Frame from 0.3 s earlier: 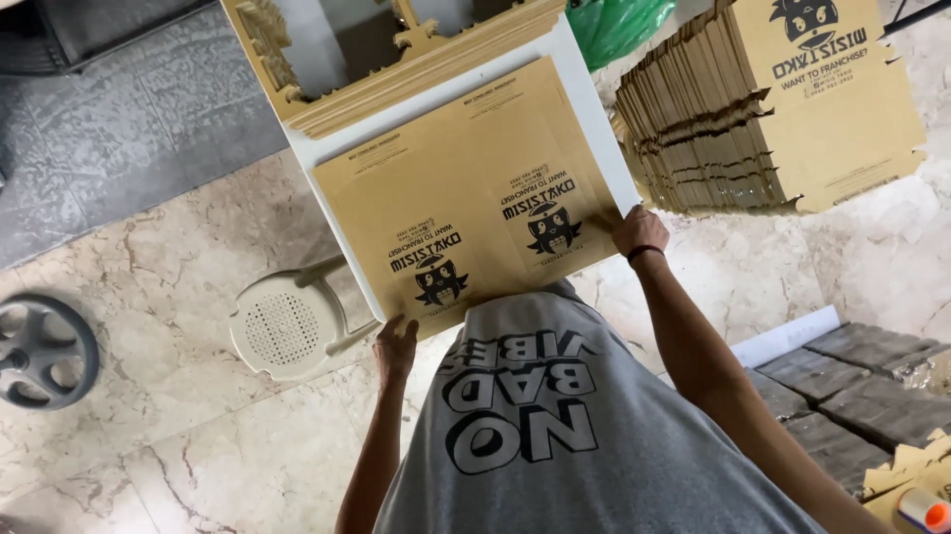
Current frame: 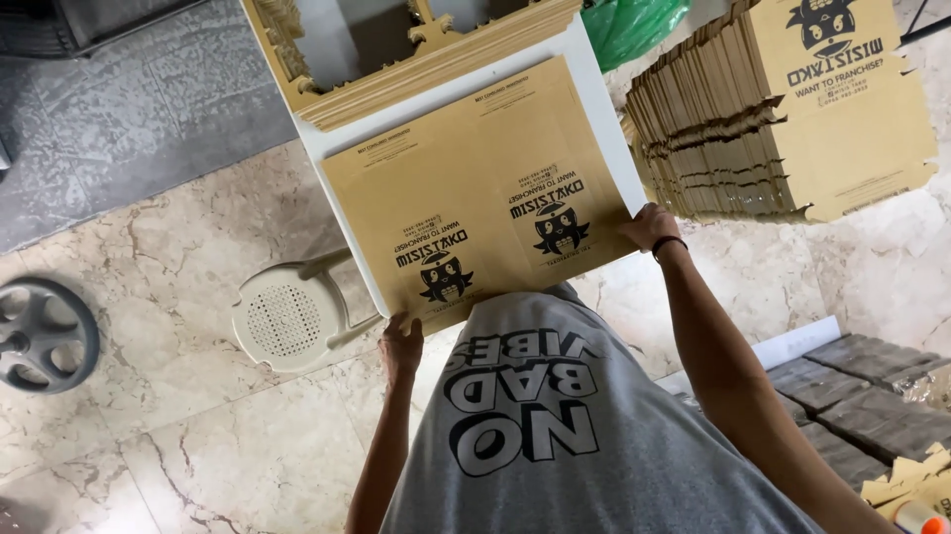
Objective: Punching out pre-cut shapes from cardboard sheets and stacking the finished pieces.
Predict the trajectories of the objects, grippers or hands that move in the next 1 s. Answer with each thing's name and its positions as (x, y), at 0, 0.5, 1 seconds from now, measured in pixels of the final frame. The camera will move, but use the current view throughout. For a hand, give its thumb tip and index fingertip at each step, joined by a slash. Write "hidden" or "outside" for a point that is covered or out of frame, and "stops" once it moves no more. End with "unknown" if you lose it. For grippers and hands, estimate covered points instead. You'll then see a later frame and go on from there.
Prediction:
left hand: (419, 319)/(409, 309) (398, 318)/(400, 313) (392, 316)/(379, 308)
right hand: (626, 227)/(642, 229) (608, 227)/(613, 229) (599, 237)/(601, 237)

